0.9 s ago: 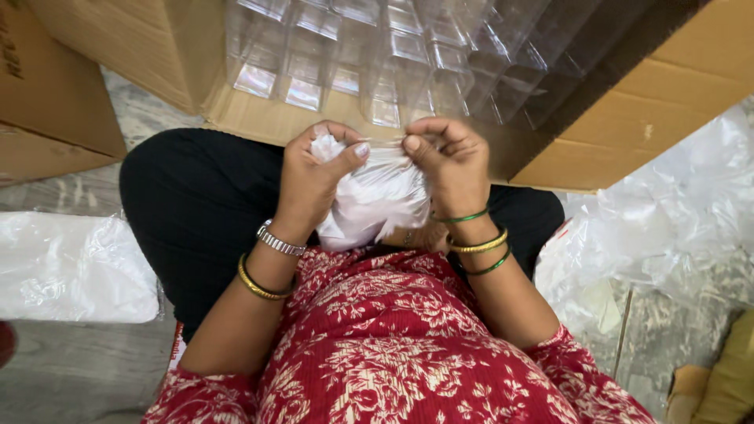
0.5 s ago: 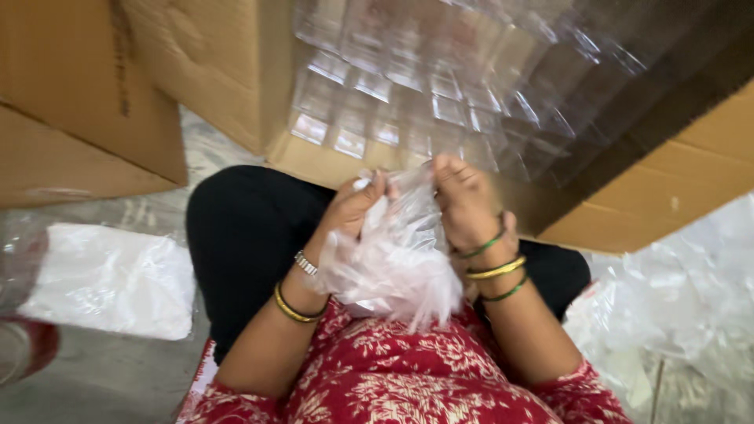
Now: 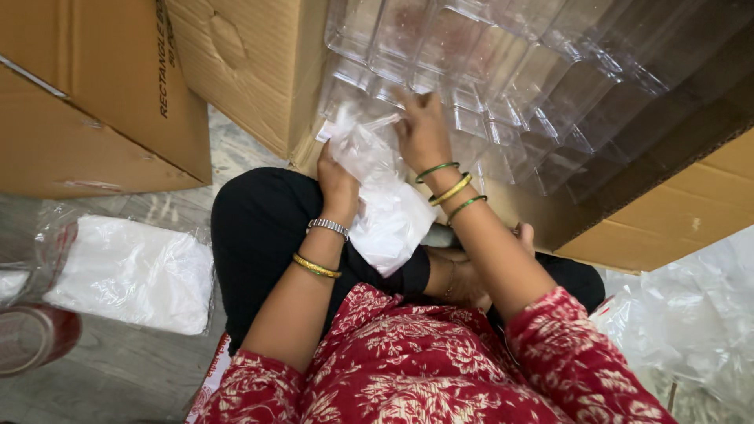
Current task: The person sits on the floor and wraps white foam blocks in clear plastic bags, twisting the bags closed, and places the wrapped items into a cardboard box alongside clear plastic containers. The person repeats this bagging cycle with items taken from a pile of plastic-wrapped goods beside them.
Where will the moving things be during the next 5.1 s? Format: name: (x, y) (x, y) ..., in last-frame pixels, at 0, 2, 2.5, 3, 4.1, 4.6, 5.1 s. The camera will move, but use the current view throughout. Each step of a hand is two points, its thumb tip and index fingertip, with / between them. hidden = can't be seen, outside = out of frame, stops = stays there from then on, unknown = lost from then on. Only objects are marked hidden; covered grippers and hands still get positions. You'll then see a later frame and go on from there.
bunch of white plastic bags: (386, 218) (417, 275) (417, 276) (415, 273) (421, 278) (426, 280) (428, 283)
clear plastic bag: hidden hidden hidden hidden (447, 247) (458, 263) (447, 265)
left hand: (354, 145)/(348, 132) (416, 201)/(426, 197) (434, 227)/(428, 210) (423, 232)/(418, 204) (428, 219)/(425, 216) (432, 224)/(422, 222) (421, 219)/(423, 236)
right hand: (399, 122)/(394, 90) outside (675, 295)/(676, 292) (451, 234)/(449, 225) (465, 232)/(464, 223) (480, 222)/(482, 215) (464, 217)/(460, 222)

